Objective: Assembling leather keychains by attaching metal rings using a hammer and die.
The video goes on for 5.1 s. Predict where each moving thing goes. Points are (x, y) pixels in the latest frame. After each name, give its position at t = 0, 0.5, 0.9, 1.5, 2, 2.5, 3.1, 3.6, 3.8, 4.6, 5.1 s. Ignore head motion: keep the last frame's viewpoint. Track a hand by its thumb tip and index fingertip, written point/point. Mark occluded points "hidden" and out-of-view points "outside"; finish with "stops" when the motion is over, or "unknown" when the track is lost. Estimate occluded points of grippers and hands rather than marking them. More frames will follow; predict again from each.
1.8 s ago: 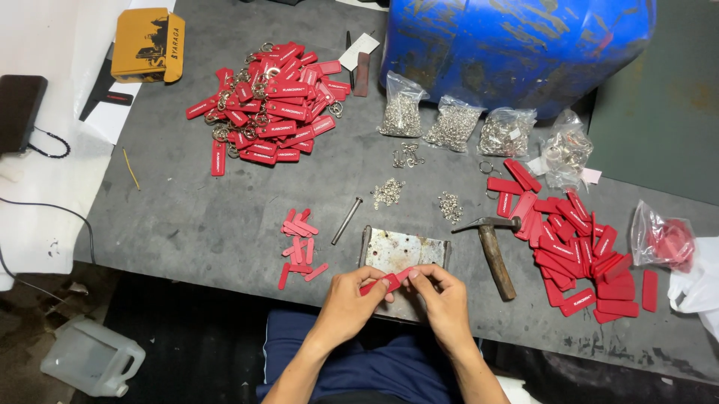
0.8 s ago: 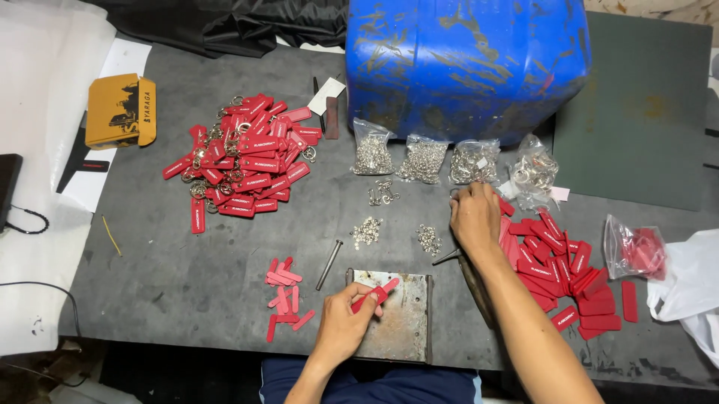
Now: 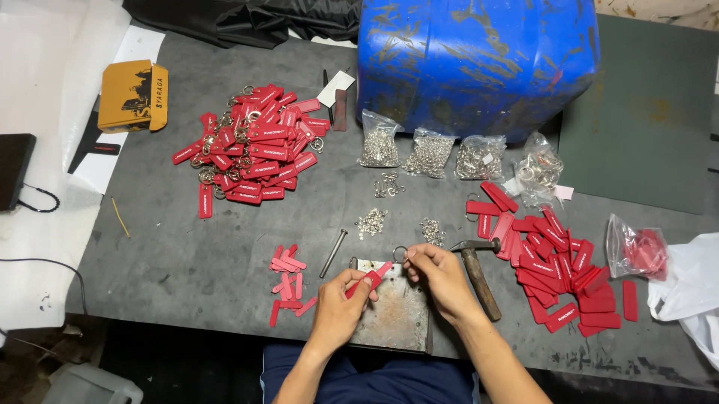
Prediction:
red leather keychain tag: (363, 284) (360, 283) (360, 284) (358, 285) (354, 279) (363, 292) (371, 309) (376, 318) (380, 319) (386, 312) (387, 310)
metal key ring: (400, 255) (390, 254) (379, 266) hidden hidden hidden hidden (405, 316) (408, 315) (411, 311) (408, 309)
small metal connector ring: hidden hidden hidden hidden (400, 201) (385, 273) hidden hidden hidden hidden hidden
left hand: (368, 280)/(373, 288) (365, 281)/(369, 288) (363, 281)/(367, 288) (363, 280)/(365, 287) (354, 277)/(359, 283) (366, 290)/(369, 297) (376, 306)/(379, 318) (384, 316)/(388, 329) (385, 318)/(386, 332) (383, 308)/(378, 306) (381, 307)/(371, 300)
right hand: (407, 255)/(404, 259) (397, 253)/(389, 254) (377, 269)/(366, 250) (400, 209)/(397, 204) (406, 202)/(408, 202) (395, 276)/(393, 275) (391, 307)/(392, 306) (387, 319)/(394, 310) (395, 320)/(395, 315) (401, 310)/(399, 309) (398, 305)/(399, 303)

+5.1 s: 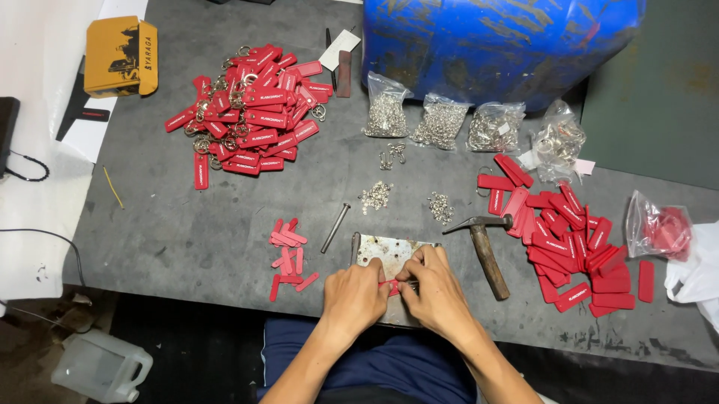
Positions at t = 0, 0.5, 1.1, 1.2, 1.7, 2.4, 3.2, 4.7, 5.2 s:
left hand: (385, 283)/(374, 276) (387, 286)/(377, 279) (390, 285)/(377, 287) (390, 285)/(377, 288) (388, 285)/(379, 286) (387, 284)/(379, 282) (386, 285)/(378, 283) (384, 287)/(377, 287) (388, 288)/(389, 279)
right hand: (402, 282)/(403, 280) (403, 281)/(403, 278) (402, 285)/(405, 279) (402, 286)/(405, 279) (405, 265)/(408, 263) (395, 180)/(397, 181) (399, 285)/(400, 283) (401, 285)/(403, 276) (414, 292)/(408, 288)

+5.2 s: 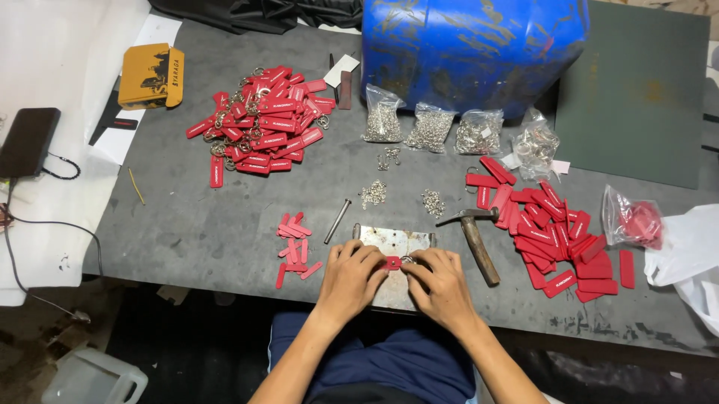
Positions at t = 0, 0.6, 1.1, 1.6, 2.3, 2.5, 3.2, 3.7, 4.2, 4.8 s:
steel rod punch die: (337, 221) (337, 221) (337, 221) (337, 221) (337, 207) (377, 242) (393, 252) (393, 251) (388, 251) (365, 231)
wooden-handled hammer: (477, 242) (477, 242) (477, 242) (477, 242) (477, 242) (477, 242) (477, 242) (477, 229) (482, 277) (476, 242)
left hand: (384, 271)/(385, 262) (389, 268)/(390, 263) (388, 267)/(388, 263) (388, 267)/(388, 261) (338, 219)/(335, 213) (379, 239)/(379, 238) (389, 253)/(398, 252) (388, 253)/(398, 253) (374, 253)/(388, 251) (363, 231)/(364, 234)
right hand: (408, 273)/(403, 269) (398, 270)/(397, 258) (399, 269)/(398, 260) (395, 272)/(397, 258) (392, 267)/(395, 256) (391, 267)/(395, 255) (399, 268)/(401, 249) (470, 248)/(481, 244) (462, 304)/(498, 277) (471, 259)/(484, 248)

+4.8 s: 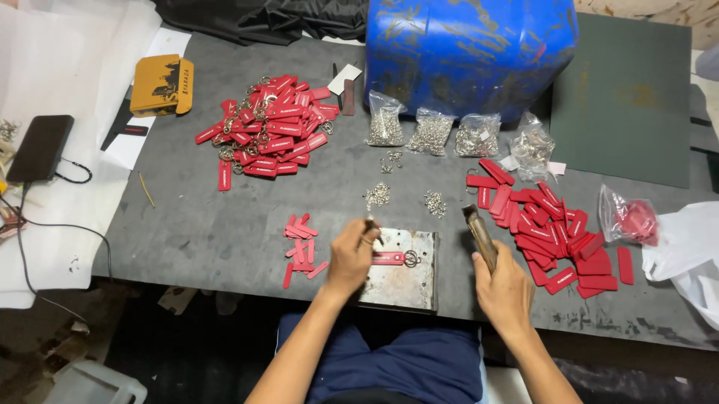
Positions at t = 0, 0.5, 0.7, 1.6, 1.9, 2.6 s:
red leather keychain tag: (388, 258) (396, 256) (401, 260) (405, 276) (405, 283) (412, 282)
metal key ring: (411, 259) (411, 258) (413, 260) (424, 273) (424, 279) (424, 282)
small metal connector ring: (406, 258) (407, 256) (410, 259) (420, 273) (422, 280) (419, 282)
steel rod punch die: (374, 231) (349, 212) stops
left hand: (373, 231)/(374, 234) (392, 246)/(389, 232) (400, 261)/(396, 258) (413, 277)/(418, 271) (415, 283)/(420, 283) (417, 280)/(418, 286)
right hand: (477, 257)/(489, 247) (445, 264)/(448, 252) (413, 265)/(412, 257) (441, 258)/(423, 258) (433, 266)/(423, 272) (422, 281)/(416, 275)

